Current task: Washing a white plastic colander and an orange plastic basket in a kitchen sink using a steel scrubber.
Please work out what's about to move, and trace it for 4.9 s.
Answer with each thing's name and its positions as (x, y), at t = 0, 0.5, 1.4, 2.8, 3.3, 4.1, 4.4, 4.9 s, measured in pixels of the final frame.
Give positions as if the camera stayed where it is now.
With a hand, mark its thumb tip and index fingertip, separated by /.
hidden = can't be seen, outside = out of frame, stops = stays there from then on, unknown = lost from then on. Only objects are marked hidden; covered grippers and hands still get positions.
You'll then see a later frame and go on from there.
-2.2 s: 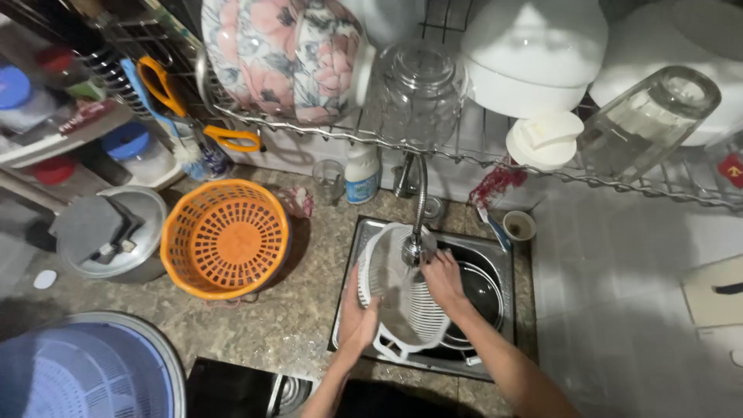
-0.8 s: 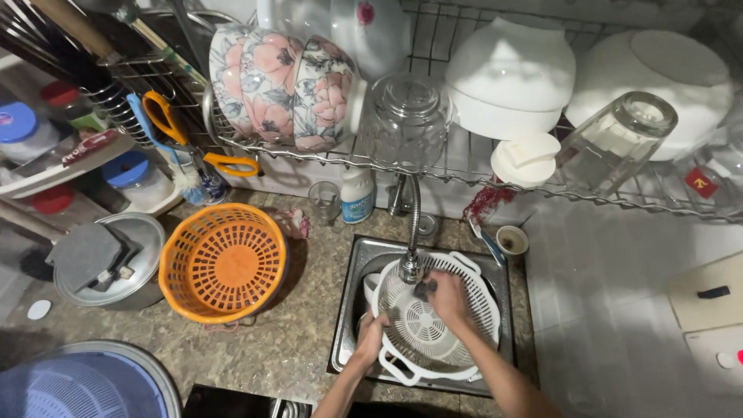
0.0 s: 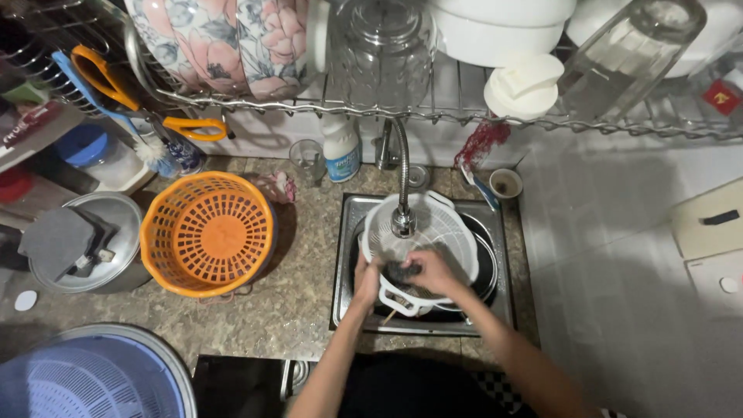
white plastic colander: (420, 252) (417, 244) (434, 264) (429, 249) (441, 261) (453, 273) stops
steel wool scrubber: (403, 272) (404, 258) (403, 248) hidden (405, 247) (394, 263) (401, 257) (406, 251)
left hand: (380, 258)/(375, 242) (379, 253)/(369, 230) (384, 257)/(387, 259) (385, 236)/(386, 225) (399, 263)/(391, 253) (405, 283)/(407, 275) (412, 281)/(413, 270) (410, 271)/(411, 258)
right hand: (406, 272)/(406, 260) (402, 268)/(404, 255) (400, 253)/(404, 245) (449, 252)/(439, 251) (410, 251)/(409, 236) (399, 272)/(385, 252) (405, 266)/(394, 246) (407, 258)/(400, 240)

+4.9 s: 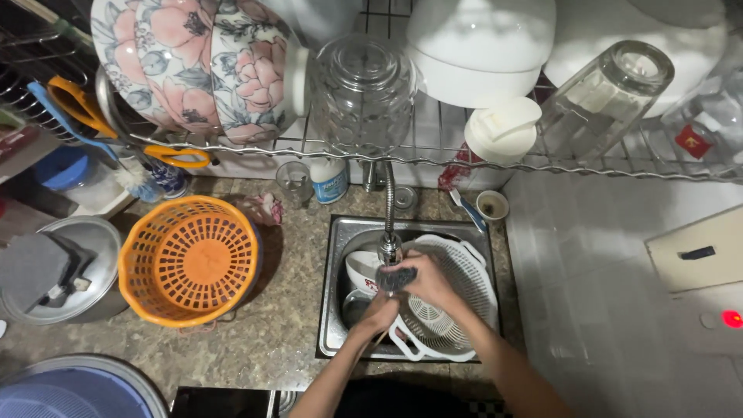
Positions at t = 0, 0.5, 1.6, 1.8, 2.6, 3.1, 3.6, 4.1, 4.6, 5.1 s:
white plastic colander: (445, 298) (441, 298) (426, 311) (426, 317) (447, 313) (444, 316) (444, 311) (446, 313) (444, 303) (441, 313)
steel wool scrubber: (395, 278) (405, 266) (419, 247) (417, 257) (416, 269) (405, 286) (404, 274) (418, 258) (417, 261) (403, 276)
left hand: (399, 296)/(400, 282) (405, 302)/(400, 274) (382, 293)/(390, 286) (396, 329)/(379, 288) (409, 328)/(411, 314) (420, 337)/(383, 295) (418, 330)/(400, 299) (407, 327)/(404, 310) (404, 320)/(401, 301) (400, 324)/(399, 306)
right hand: (395, 285)/(388, 266) (397, 280)/(395, 262) (418, 260)/(414, 231) (401, 269)/(405, 243) (401, 276)/(409, 256) (396, 299)/(392, 282) (395, 289)/(401, 265) (399, 269)/(409, 256) (401, 266)/(416, 251) (392, 284)/(407, 270)

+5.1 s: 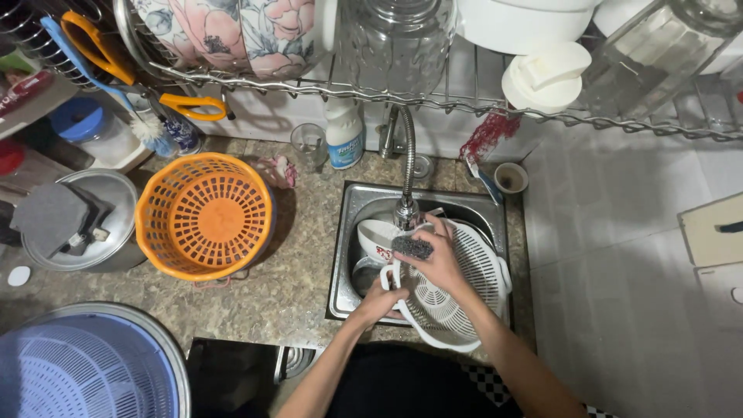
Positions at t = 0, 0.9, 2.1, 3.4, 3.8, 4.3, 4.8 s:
white plastic colander: (448, 286) (451, 281) (454, 276) (399, 263) (342, 237) (325, 244) (292, 257)
steel wool scrubber: (412, 247) (423, 236) (428, 231) (465, 209) (502, 269) (414, 297) (377, 278)
left hand: (406, 294)/(406, 277) (405, 285)/(408, 272) (413, 277)/(410, 258) (379, 291)/(356, 243) (345, 291)/(304, 248) (330, 310)/(286, 270) (295, 317)/(239, 286)
right hand: (400, 254)/(416, 241) (404, 258)/(417, 240) (411, 237)/(426, 227) (456, 217)/(458, 205) (490, 272)/(498, 257) (418, 289)/(401, 277) (371, 260)/(365, 254)

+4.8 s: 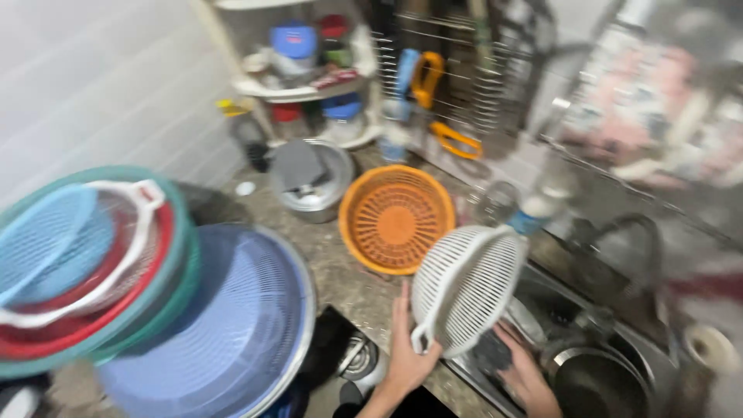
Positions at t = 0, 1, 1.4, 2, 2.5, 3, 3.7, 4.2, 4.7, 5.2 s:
white plastic colander: (467, 290) (291, 147) (199, 140) (87, 245) (87, 245) (87, 245) (87, 245) hidden hidden hidden
steel wool scrubber: (492, 349) (374, 187) (305, 173) (236, 220) (325, 237) (408, 333) (471, 377) (568, 414) outside outside
orange plastic basket: (397, 219) (397, 219) (397, 219) (397, 219) (397, 219) (397, 219) (398, 216) (492, 332) (574, 369) (615, 339)
nested small light blue and red baskets: (52, 247) (99, 230) outside (15, 188) (62, 227) (62, 227) (62, 227) hidden hidden hidden
left hand: (435, 341)/(406, 285) (121, 289)/(109, 257) outside (32, 249)/(2, 215) (150, 326)/(136, 328) (350, 267)/(348, 265) (346, 231)/(339, 230) (426, 339)/(419, 338) (495, 365)/(488, 363) (524, 338)/(519, 331)
right hand: (498, 329)/(489, 320) (370, 188)/(360, 158) (289, 147)/(283, 146) (217, 196)/(217, 185) (339, 236)/(325, 225) (415, 325)/(403, 329) (470, 369)/(472, 361) (575, 410)/(589, 396) outside outside/(683, 414)

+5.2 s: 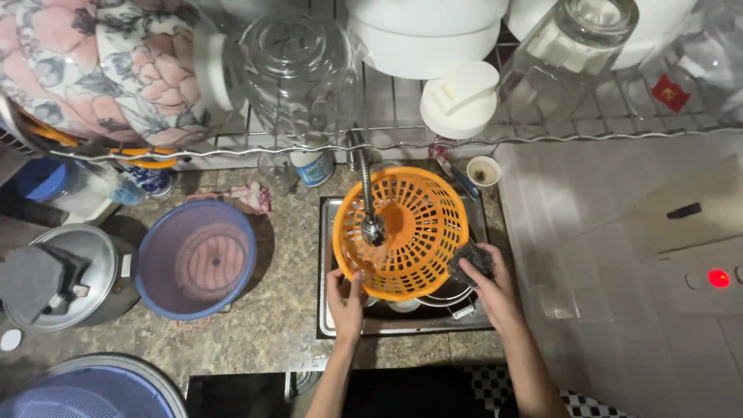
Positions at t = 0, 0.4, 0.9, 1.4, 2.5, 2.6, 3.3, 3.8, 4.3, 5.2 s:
steel wool scrubber: (470, 264) (460, 255) (400, 229) (391, 243) (398, 262) (373, 281) (395, 260) (377, 273) (371, 280) (360, 285)
orange plastic basket: (401, 233) (379, 231) (368, 231) (362, 254) (357, 281) (360, 271) (361, 272) (352, 265) (363, 261) (344, 274)
left hand: (357, 275)/(351, 271) (360, 275)/(338, 255) (367, 272)/(366, 258) (358, 290)/(356, 266) (362, 305)/(335, 274) (363, 299)/(339, 267) (362, 308)/(332, 273) (361, 296)/(335, 265) (361, 291)/(357, 267) (353, 291)/(346, 264)
right hand: (463, 263)/(472, 247) (451, 255)/(459, 238) (396, 240)/(394, 222) (389, 242)/(392, 225) (396, 263)/(408, 245) (371, 289)/(376, 263) (388, 270)/(391, 249) (377, 275)/(378, 258) (367, 284)/(375, 265) (361, 293)/(350, 268)

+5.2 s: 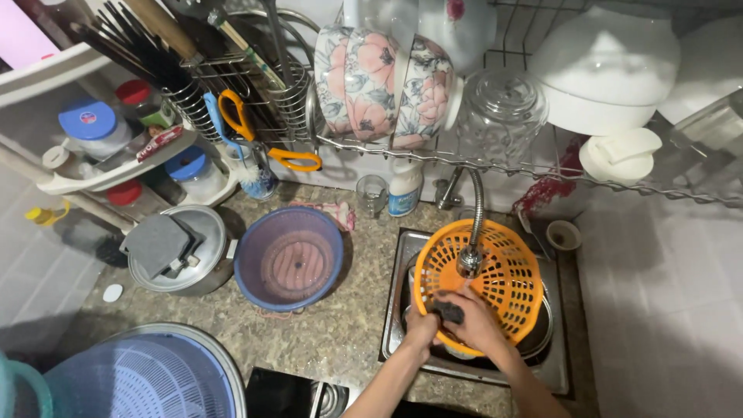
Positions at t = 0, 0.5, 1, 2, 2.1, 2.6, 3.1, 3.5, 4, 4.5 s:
steel wool scrubber: (447, 310) (447, 310) (456, 319) (465, 317) (480, 317) (485, 343) (478, 293) (499, 275) (484, 305) (478, 316)
orange plastic basket: (478, 286) (485, 291) (481, 290) (496, 298) (495, 301) (491, 304) (490, 297) (502, 307) (497, 301) (497, 299)
left hand: (436, 316)/(431, 289) (443, 325)/(437, 298) (439, 318)/(436, 295) (459, 332)/(436, 293) (457, 334)/(429, 296) (451, 334)/(443, 305) (449, 329)/(447, 314) (451, 315)/(446, 308) (451, 310)/(448, 304) (451, 311)/(441, 301)
right hand: (447, 319)/(441, 292) (450, 314)/(446, 289) (453, 326)/(451, 306) (459, 333)/(463, 302) (473, 337)/(473, 306) (478, 361)/(476, 329) (483, 325)/(492, 293) (498, 289)/(509, 263) (483, 314)/(487, 296) (475, 336)/(487, 314)

